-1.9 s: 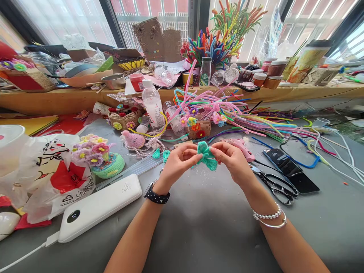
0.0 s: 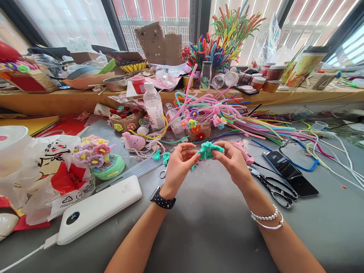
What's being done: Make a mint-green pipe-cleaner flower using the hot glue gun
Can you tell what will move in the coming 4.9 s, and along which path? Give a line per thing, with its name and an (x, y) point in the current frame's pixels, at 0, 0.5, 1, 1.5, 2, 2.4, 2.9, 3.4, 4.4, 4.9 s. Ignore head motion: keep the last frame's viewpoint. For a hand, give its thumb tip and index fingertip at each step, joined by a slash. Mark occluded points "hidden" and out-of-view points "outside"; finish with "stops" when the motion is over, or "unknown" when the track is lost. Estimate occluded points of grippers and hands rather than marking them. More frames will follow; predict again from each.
left hand: (202, 154)/(194, 147) (202, 154)/(194, 148) (201, 153)/(193, 148) (201, 154)/(188, 143) (201, 154)/(190, 143) (199, 155)/(188, 143) (201, 157)/(192, 145) (201, 158)/(192, 150) (202, 154)/(194, 144) (203, 156)/(194, 143)

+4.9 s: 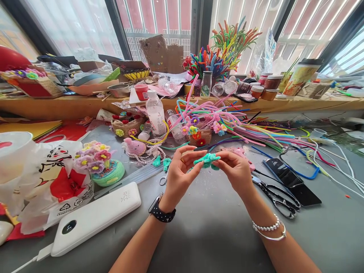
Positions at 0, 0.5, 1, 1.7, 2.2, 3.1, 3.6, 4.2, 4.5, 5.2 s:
mint-green pipe-cleaner flower: (208, 160) (210, 160) (208, 160) (207, 160) (208, 160) (200, 171) (200, 181) (197, 192) stops
mint-green pipe-cleaner petal: (166, 164) (166, 164) (166, 164) (166, 164) (166, 164) (166, 164) (166, 164) (166, 164) (167, 165) (204, 169)
left hand: (204, 163)/(195, 150) (205, 165)/(198, 152) (204, 166)/(198, 153) (204, 165)/(196, 152) (204, 158)/(203, 157) (199, 163)/(195, 159) (183, 155)/(181, 154) (153, 156)/(156, 148) (165, 160)/(165, 159) (202, 173)/(199, 171)
right hand: (213, 161)/(213, 159) (214, 161)/(213, 159) (213, 162)/(212, 159) (212, 161)/(211, 159) (213, 156)/(213, 159) (212, 160)/(208, 158) (205, 174)/(206, 172) (209, 163)/(207, 161) (216, 159)/(213, 159) (201, 171)/(200, 169)

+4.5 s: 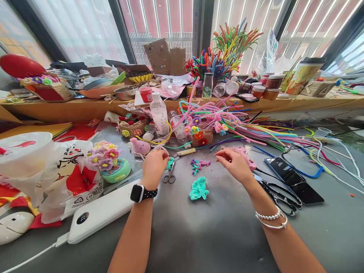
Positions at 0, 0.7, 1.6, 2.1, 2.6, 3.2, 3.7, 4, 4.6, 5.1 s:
mint-green pipe-cleaner flower: (198, 189) (198, 189) (201, 176) (198, 163) (199, 163) (194, 158) (194, 157) (197, 155) (199, 157) (199, 157)
mint-green pipe-cleaner petal: (170, 162) (204, 164) (214, 150) (213, 153) (208, 157) (209, 153) (213, 153) (210, 155) (210, 155) hidden
left hand: (168, 158)/(168, 158) (203, 170)/(200, 168) (204, 176)/(200, 171) (201, 161)/(201, 156) (203, 161)/(200, 153) (195, 154)/(196, 151) (201, 159)/(196, 150) (202, 160)/(199, 151) (205, 163)/(204, 152) (205, 162)/(203, 153)
right hand: (216, 156)/(214, 157) (203, 168)/(201, 166) (218, 152)/(217, 151) (214, 155)/(218, 151) (210, 159)/(210, 155) (215, 154)/(213, 149) (216, 153)/(217, 146) (211, 156)/(214, 153) (211, 156)/(212, 152) (210, 159)/(207, 154)

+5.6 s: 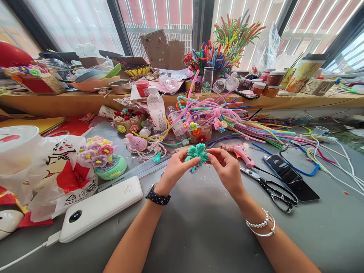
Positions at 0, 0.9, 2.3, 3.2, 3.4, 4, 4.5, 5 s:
mint-green pipe-cleaner petal: hidden (208, 154) (203, 148) hidden hidden hidden hidden hidden
right hand: (209, 156)/(206, 152) (216, 152)/(213, 150) (208, 156)/(208, 153) (207, 158)/(207, 153) (207, 158)/(207, 153) (205, 160)/(205, 150) stops

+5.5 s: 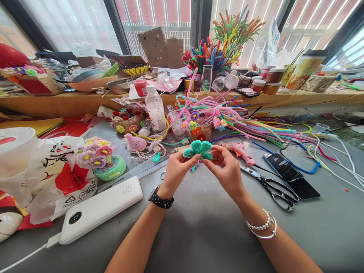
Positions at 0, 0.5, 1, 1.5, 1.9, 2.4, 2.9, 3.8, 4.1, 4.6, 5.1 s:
mint-green pipe-cleaner flower: (198, 150) (198, 151) (198, 151) (197, 152) (198, 152) (197, 152) (197, 153) (197, 152) (197, 152) (189, 148) (197, 155)
left hand: (202, 156)/(202, 154) (202, 157)/(202, 154) (202, 157)/(201, 156) (202, 157)/(202, 157) (202, 157)/(201, 158) (202, 157)/(202, 157) (202, 157)/(202, 158) (202, 157)/(202, 156) (203, 157)/(202, 156) (191, 151)/(191, 150) (199, 157)/(199, 156)
right hand: (204, 160)/(208, 148) (206, 159)/(208, 143) (206, 159)/(206, 142) (206, 160)/(205, 143) (206, 160)/(206, 143) (206, 159)/(205, 143) (206, 160)/(206, 144) (206, 159)/(205, 143) (206, 159)/(205, 143) (242, 145)/(243, 147) (232, 151)/(242, 151)

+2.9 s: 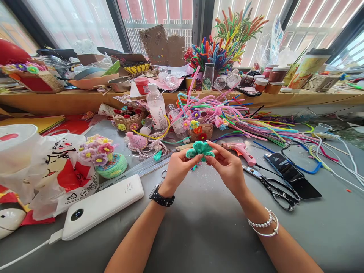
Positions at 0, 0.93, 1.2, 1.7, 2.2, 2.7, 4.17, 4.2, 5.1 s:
mint-green pipe-cleaner flower: (200, 151) (199, 151) (199, 150) (191, 146) (199, 154) (202, 172) (199, 167) stops
mint-green pipe-cleaner petal: hidden hidden hidden hidden hidden hidden (202, 162) (200, 158) (197, 148)
pink hot glue gun: (241, 149) (241, 149) (241, 149) (241, 149) (240, 147) (243, 145) (245, 138) (245, 137) (232, 137)
left hand: (204, 156)/(203, 157) (204, 155)/(203, 155) (204, 156)/(203, 155) (192, 150)/(192, 148) (200, 156)/(200, 154) (199, 173)/(198, 176) (205, 166)/(204, 164) (204, 162)/(203, 160) (195, 149)/(193, 145)
right hand: (208, 158)/(207, 142) (208, 158)/(207, 141) (208, 157)/(207, 142) (243, 144)/(244, 146) (233, 150)/(243, 150) (238, 150)/(243, 150) (241, 145)/(244, 142) (241, 144)/(245, 140) (228, 147)/(232, 145)

